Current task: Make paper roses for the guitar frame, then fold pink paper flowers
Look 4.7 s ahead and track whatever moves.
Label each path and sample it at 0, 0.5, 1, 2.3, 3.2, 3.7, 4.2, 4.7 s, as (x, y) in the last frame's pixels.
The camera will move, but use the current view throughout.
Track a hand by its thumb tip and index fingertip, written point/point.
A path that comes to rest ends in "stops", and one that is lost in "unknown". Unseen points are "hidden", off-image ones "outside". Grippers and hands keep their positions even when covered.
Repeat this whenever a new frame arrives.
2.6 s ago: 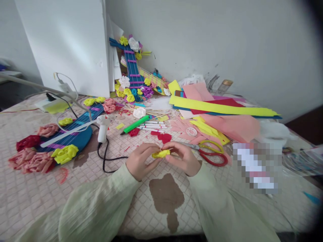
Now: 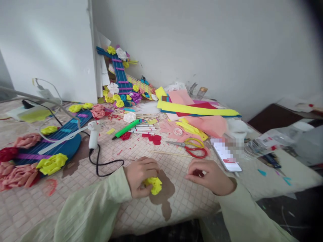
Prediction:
yellow paper rose: (154, 185) (157, 177) (154, 154) (151, 165) (146, 147) (146, 144) (146, 147) (147, 147)
left hand: (150, 188)/(158, 182) (155, 178)/(158, 174) (152, 156)/(151, 156) (150, 167)/(156, 157) (147, 150)/(144, 147) (139, 141)/(140, 143) (147, 149)/(144, 146) (147, 149)/(144, 141)
right hand: (185, 177)/(190, 180) (232, 199)/(229, 200) (202, 183)/(198, 183) (147, 159)/(146, 155) (151, 140)/(148, 141) (151, 145)/(152, 142) (149, 148)/(148, 144) (150, 146)/(149, 146)

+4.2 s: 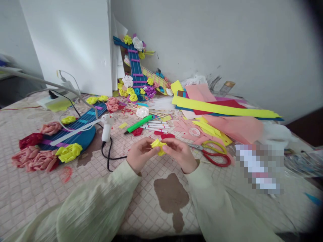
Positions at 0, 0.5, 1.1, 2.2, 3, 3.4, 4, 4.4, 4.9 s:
yellow paper rose: (159, 147) (160, 147) (161, 144) (160, 148) (158, 146) (164, 155) (159, 149) (165, 150) (158, 145)
left hand: (161, 149)/(158, 145) (161, 149)/(157, 140) (161, 150)/(157, 140) (163, 154)/(160, 142) (154, 143)/(154, 134) (159, 151)/(158, 139) (156, 147)/(158, 139) (161, 151)/(159, 143) (153, 145)/(152, 137)
right hand: (162, 149)/(162, 144) (163, 147)/(163, 146) (164, 146)/(164, 137) (163, 147)/(162, 141) (163, 159)/(160, 140) (162, 153)/(157, 148) (166, 152)/(163, 144) (164, 152)/(160, 148) (176, 139)/(175, 138)

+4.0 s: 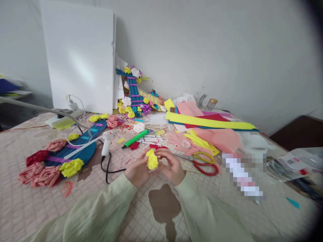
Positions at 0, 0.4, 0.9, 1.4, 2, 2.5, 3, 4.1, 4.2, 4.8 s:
yellow paper rose: (152, 160) (157, 161) (151, 157) (154, 162) (155, 167) (156, 175) stops
white hot glue gun: (106, 143) (106, 143) (106, 143) (106, 143) (106, 143) (106, 143) hidden (167, 145) (171, 143) (176, 148)
left hand: (149, 158)/(151, 151) (153, 162)/(153, 155) (147, 156)/(146, 150) (151, 160)/(149, 151) (156, 163)/(152, 156) (138, 174)/(140, 165) unknown
right hand: (157, 162)/(155, 156) (157, 162)/(152, 159) (166, 151)/(165, 150) (201, 138)/(193, 144) (158, 167)/(156, 160) (158, 167)/(158, 166) (158, 164)/(158, 165) (163, 153)/(160, 153) (168, 146)/(166, 149) (172, 150)/(169, 154)

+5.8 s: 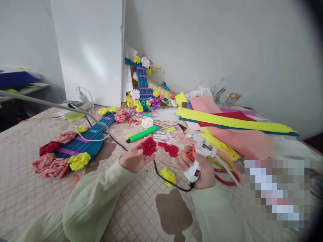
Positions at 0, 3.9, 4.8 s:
white hot glue gun: (201, 152) (184, 175) (185, 175)
red paper rose: (149, 146) (142, 155) (142, 156)
left hand: (143, 151)/(150, 138) (141, 167)/(141, 142) (141, 167)/(142, 142)
right hand: (194, 153)/(187, 153) (181, 189)/(179, 199) (180, 188)/(180, 200)

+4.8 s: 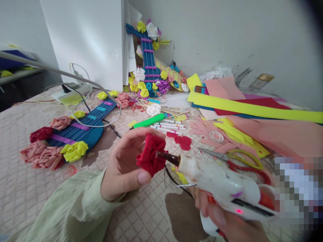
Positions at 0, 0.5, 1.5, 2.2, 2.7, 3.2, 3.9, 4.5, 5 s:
white hot glue gun: (221, 186) (230, 179) (253, 163) (252, 165) (254, 165) (255, 166) (255, 166) (254, 166) (252, 164)
red paper rose: (152, 155) (153, 154) hidden (62, 154) (78, 145) (80, 146) (79, 145) (78, 148) (78, 148)
left hand: (150, 175)/(153, 132) (149, 173)/(152, 132) (104, 189)/(106, 155) (97, 141)/(90, 128) (96, 140)/(89, 130) (98, 141)/(89, 133) (96, 140)/(86, 137) (86, 132)/(80, 133) (89, 135)/(78, 135)

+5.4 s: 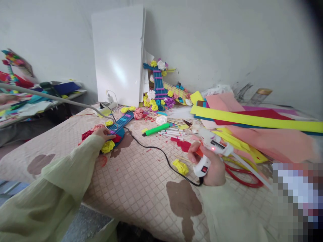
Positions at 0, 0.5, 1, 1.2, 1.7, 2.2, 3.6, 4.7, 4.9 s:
yellow paper rose: (180, 167) (180, 167) (180, 167) (180, 167) (182, 168) (180, 151) (173, 149) (160, 134) (159, 134)
white hot glue gun: (212, 148) (213, 147) (214, 148) (214, 148) (217, 147) (222, 146) (205, 145) (199, 152) hidden
right hand: (202, 147)/(196, 151) (202, 147)/(196, 152) (203, 147)/(198, 152) (203, 148)/(197, 152) (206, 148)/(199, 154) (211, 147)/(203, 152) (195, 147)/(189, 151) (190, 159)/(184, 166) unknown

